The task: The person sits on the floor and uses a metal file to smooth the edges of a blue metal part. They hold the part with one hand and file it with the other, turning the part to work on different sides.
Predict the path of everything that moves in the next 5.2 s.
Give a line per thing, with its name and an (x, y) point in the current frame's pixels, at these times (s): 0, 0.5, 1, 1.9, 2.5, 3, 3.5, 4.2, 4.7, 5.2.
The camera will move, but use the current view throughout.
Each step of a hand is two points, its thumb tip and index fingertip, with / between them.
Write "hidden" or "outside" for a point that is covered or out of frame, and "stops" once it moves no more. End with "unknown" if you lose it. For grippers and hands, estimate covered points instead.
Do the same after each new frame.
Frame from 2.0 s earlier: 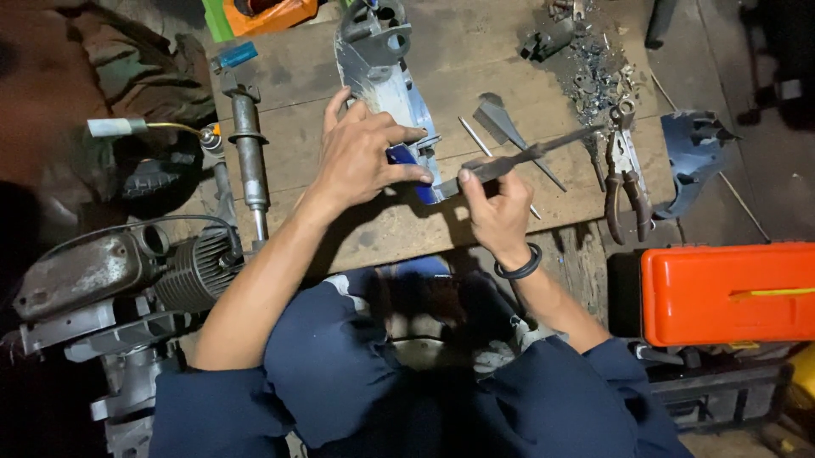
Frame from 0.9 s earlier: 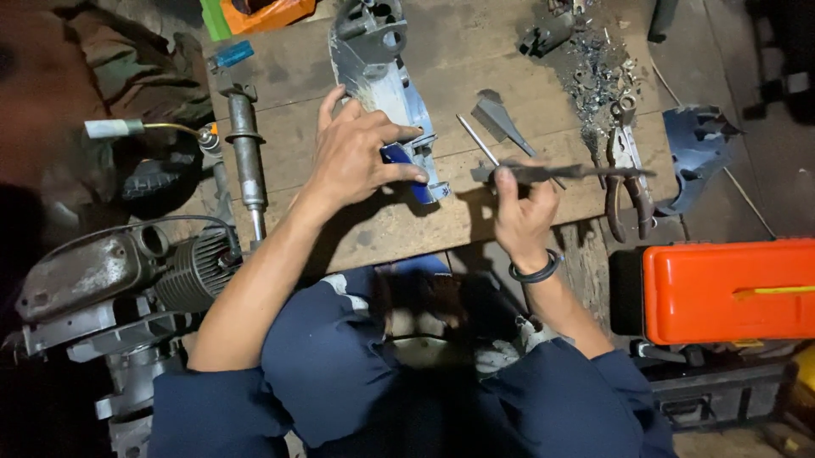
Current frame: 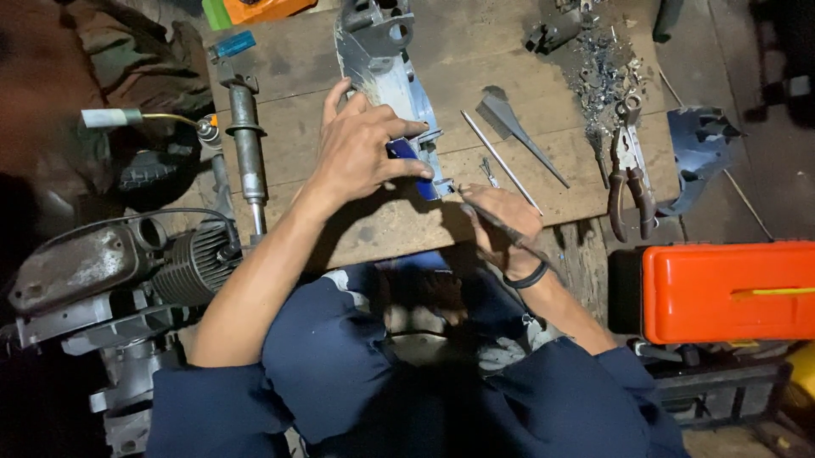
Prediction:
long dark metal file: (507, 230) (497, 236) (491, 242) (486, 238) (490, 244) (482, 242) (479, 238) (477, 239) (485, 242) (488, 245)
right hand: (468, 210)/(464, 202) (478, 224)/(464, 202) (461, 213)/(459, 202) (456, 212)/(460, 205) (461, 218)/(465, 207) (456, 219)/(462, 206) (454, 212)/(458, 204) (450, 215)/(451, 207) (457, 214)/(455, 206) (457, 207)/(458, 201)

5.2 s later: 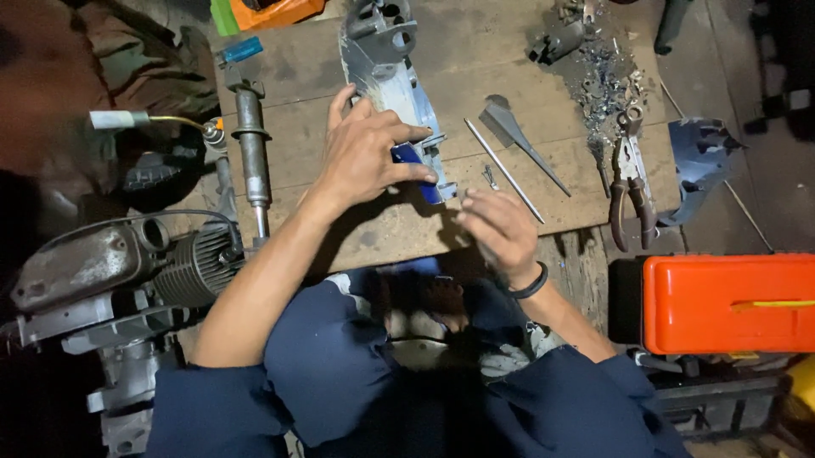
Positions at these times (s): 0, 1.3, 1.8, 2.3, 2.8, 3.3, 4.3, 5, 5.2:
blue and grey metal housing: (391, 90) (394, 87) (388, 96) (389, 96) (389, 95) (388, 97) (389, 93) (377, 108) (380, 110)
long dark metal file: (489, 249) (553, 177) (542, 178) (532, 172) (542, 164) (530, 158) (509, 159) (472, 153) (479, 164)
left hand: (435, 180)/(428, 130) (444, 184)/(445, 120) (421, 199)/(430, 167) (419, 196)/(430, 168) (422, 201)/(430, 171) (418, 197)/(428, 169) (417, 203)/(426, 174) (405, 229)/(392, 185) (404, 228)/(395, 185)
right hand: (459, 211)/(460, 205) (542, 162)/(525, 169) (498, 183)/(504, 178) (488, 178)/(489, 186) (475, 176)/(474, 173) (476, 175)/(474, 171) (461, 186)/(461, 180) (433, 183)/(435, 181) (434, 193)/(435, 188)

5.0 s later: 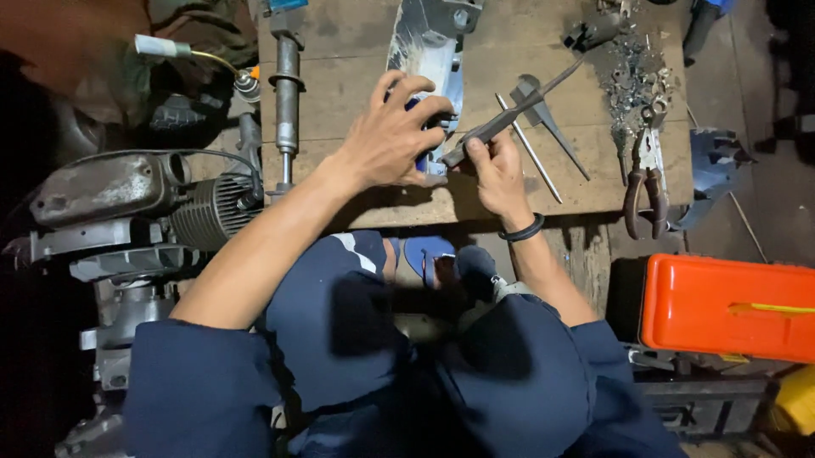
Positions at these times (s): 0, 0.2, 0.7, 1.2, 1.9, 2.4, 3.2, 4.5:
long dark metal file: (512, 114) (518, 126) (514, 130) (513, 130) (520, 127) stops
right hand: (471, 139)/(470, 142) (471, 149)/(469, 149) (462, 155)/(463, 158) (460, 156)/(462, 159) (464, 153)/(466, 159) (463, 157)/(463, 163) (464, 156)/(463, 160) (463, 151)/(470, 164)

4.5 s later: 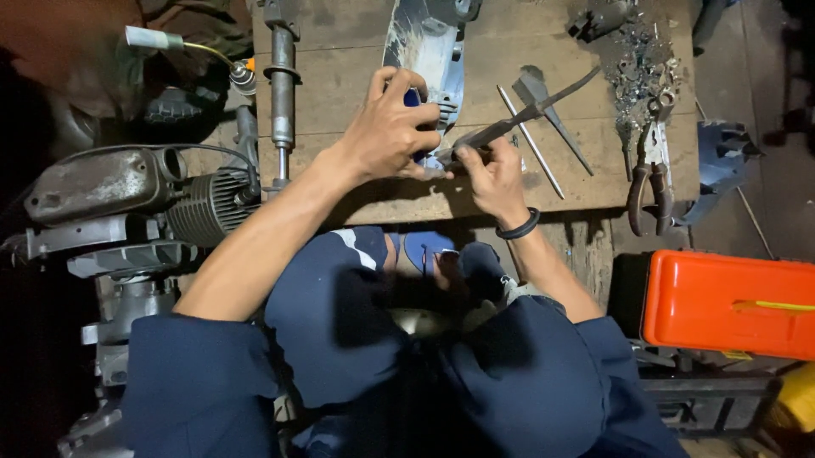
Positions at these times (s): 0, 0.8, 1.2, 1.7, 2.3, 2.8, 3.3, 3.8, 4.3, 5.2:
long dark metal file: (517, 120) (519, 120) (517, 113) (510, 116) (507, 111) (508, 104) (512, 109) (509, 106) (501, 102) (522, 107)
left hand: (443, 183)/(416, 145) (438, 179)/(422, 144) (440, 179)/(424, 144) (444, 179)/(425, 144) (443, 176)/(431, 142) (443, 177)/(433, 141) (445, 177)/(428, 142) (444, 174)/(435, 140) stops
right hand: (461, 146)/(468, 159) (461, 145)/(467, 154) (462, 145)/(475, 154) (455, 149)/(471, 159) (458, 141)/(463, 141) (458, 143)/(468, 143) (461, 144)/(469, 148) (459, 144)/(471, 149) (458, 142)/(468, 145) (472, 136)/(474, 140)

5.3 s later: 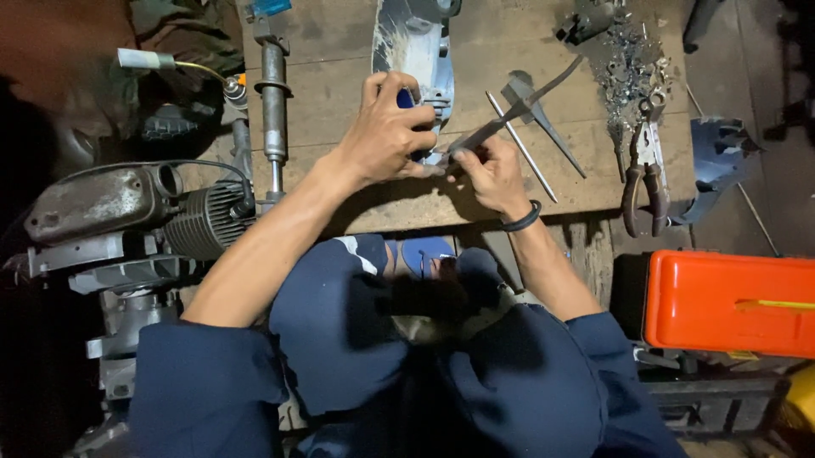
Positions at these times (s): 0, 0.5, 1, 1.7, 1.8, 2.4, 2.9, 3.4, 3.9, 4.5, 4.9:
long dark metal file: (509, 114) (505, 116) (512, 125) (505, 115) (502, 112) (491, 105) (485, 105) (493, 104) (504, 99) (503, 102) (505, 108)
right hand: (457, 147)/(458, 151) (454, 150)/(455, 156) (463, 140)/(464, 146) (454, 137)/(459, 134) (455, 135)/(459, 134) (444, 144)/(455, 146) (443, 140)/(451, 138) (448, 137)/(457, 136) (456, 135)/(465, 139) (455, 132)/(460, 135) (462, 138)/(464, 145)

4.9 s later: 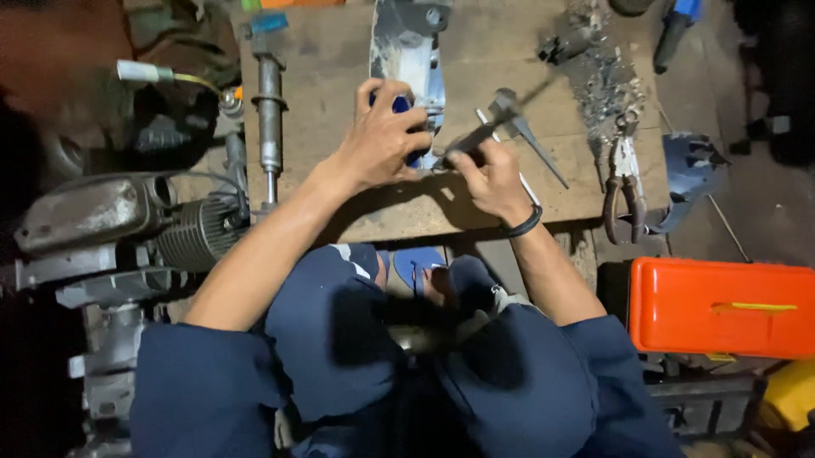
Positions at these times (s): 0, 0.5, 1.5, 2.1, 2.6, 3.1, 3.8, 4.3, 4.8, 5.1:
blue and grey metal housing: (407, 70) (416, 82) (408, 111) (408, 121) (413, 77) (415, 64) (392, 62) (369, 72) stops
long dark metal file: (497, 121) (623, 139) (741, 217) (698, 217) (630, 89) (549, 125) (543, 106) (516, 100) (505, 86) (519, 85)
left hand: (424, 176)/(415, 146) (422, 150)/(396, 153) (406, 183)/(403, 190) (338, 180)/(350, 177) (432, 166)/(446, 120) (423, 105)/(356, 73) (364, 104)/(371, 110) (337, 118)/(361, 123) (314, 123)/(294, 149) (388, 141)/(361, 101)
right hand: (456, 149)/(458, 156) (559, 151)/(560, 151) (625, 215)/(613, 201) (767, 197)/(745, 176) (606, 80)/(648, 13) (509, 116)/(519, 76) (510, 102)/(516, 75) (481, 103)/(482, 74) (492, 85)/(487, 71) (517, 67)/(506, 41)

